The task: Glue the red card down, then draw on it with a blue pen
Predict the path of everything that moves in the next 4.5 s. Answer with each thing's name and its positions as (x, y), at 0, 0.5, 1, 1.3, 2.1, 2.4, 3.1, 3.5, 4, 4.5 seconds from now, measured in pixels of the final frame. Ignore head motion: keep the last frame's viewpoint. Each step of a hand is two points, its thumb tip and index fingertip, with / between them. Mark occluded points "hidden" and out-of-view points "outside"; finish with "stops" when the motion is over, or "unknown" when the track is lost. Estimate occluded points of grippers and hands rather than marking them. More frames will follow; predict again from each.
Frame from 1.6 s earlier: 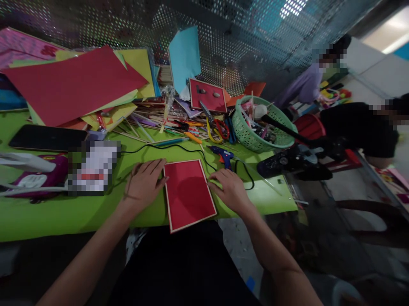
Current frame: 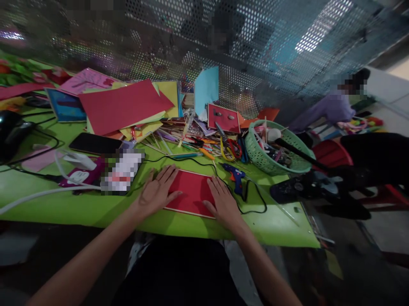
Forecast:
blue hot glue gun: (236, 176) (238, 174) (243, 174) (247, 176) stops
blue pen: (183, 156) (183, 156) (183, 156) (183, 156) (183, 156) (183, 156) (183, 156) (186, 154) (233, 153) (235, 161)
left hand: (181, 190)/(178, 169) (181, 179)/(183, 165) (174, 178)/(178, 169) (176, 177)/(179, 170) (180, 172)/(178, 172) (177, 171)/(179, 172) (180, 168)/(181, 164) (178, 172)/(179, 173) (180, 169)/(181, 170) (186, 166)/(188, 168)
right hand: (204, 200)/(207, 180) (240, 182)/(243, 176) (244, 182)/(247, 172) (248, 176)/(252, 169) (192, 159)/(188, 156) (212, 171)/(208, 167) (208, 162)/(204, 159) (195, 157)/(192, 154) (229, 159)/(229, 157) (232, 167)/(233, 166)

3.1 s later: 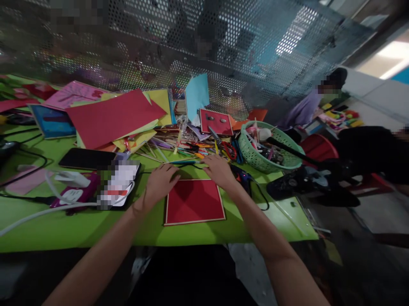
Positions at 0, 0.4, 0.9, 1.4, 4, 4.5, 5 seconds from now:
blue pen: (183, 162) (182, 160) (228, 156) (230, 163) (225, 166) (221, 172) (222, 175)
left hand: (177, 175)/(178, 171) (175, 180)/(176, 180) (177, 176)/(178, 177) (182, 173)/(185, 174) unknown
right hand: (204, 167)/(200, 164) (191, 163)/(188, 160) (225, 163)/(224, 161) (228, 170)/(229, 169) (224, 174)/(225, 173) (221, 177)/(221, 176) (222, 180)/(221, 179)

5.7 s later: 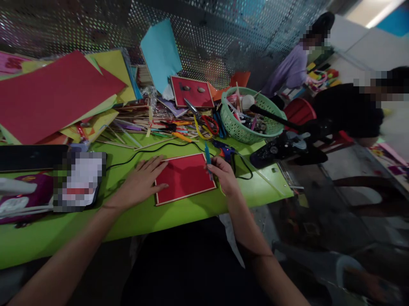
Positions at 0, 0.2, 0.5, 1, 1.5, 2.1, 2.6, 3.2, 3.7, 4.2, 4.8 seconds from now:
blue pen: (208, 159) (211, 157) (195, 158) (193, 159) (203, 158) (208, 157) (209, 154) (209, 162) (215, 162) (199, 167) (196, 167)
left hand: (166, 181)/(167, 161) (168, 178)/(170, 160) (173, 177)/(172, 159) (173, 178)/(173, 159) outside unknown
right hand: (206, 165)/(207, 165) (209, 163)/(209, 164) (199, 164)/(194, 158) (198, 164)/(194, 159) (204, 164)/(203, 162) (207, 163)/(207, 160) (209, 162)/(208, 155) (213, 165)/(207, 157) (215, 159)/(209, 158) (194, 166)/(192, 164) (189, 165)/(195, 167)

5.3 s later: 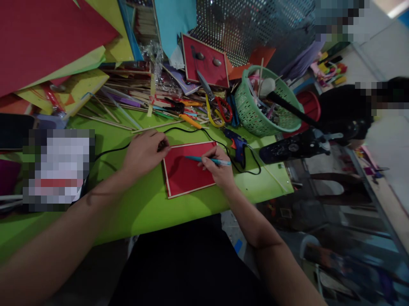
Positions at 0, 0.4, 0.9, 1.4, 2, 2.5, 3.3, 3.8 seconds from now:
blue pen: (208, 160) (209, 164) (209, 162) (210, 167) (209, 159) (208, 159) (217, 165) (218, 164)
right hand: (201, 157)/(205, 159) (201, 160)/(206, 163) (202, 160)/(205, 162) (202, 163)/(206, 166) (202, 156)/(207, 158) (202, 157)/(206, 159) (209, 163)/(213, 164) (212, 161)/(215, 163)

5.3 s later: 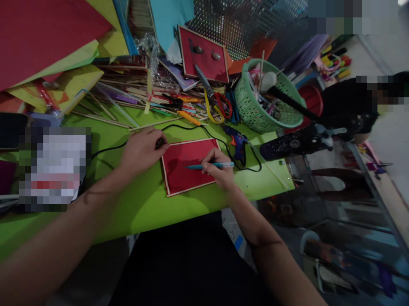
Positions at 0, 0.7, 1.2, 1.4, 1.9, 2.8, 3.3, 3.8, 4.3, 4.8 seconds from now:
blue pen: (209, 166) (212, 164) (213, 154) stops
right hand: (202, 164)/(206, 165) (205, 161)/(208, 162) (205, 153)/(207, 151) (200, 151)/(206, 153) (198, 151)/(204, 154) (200, 150)/(206, 153) (200, 152)/(206, 154) (198, 152)/(205, 156) (199, 153)/(205, 155) (202, 151)/(208, 154)

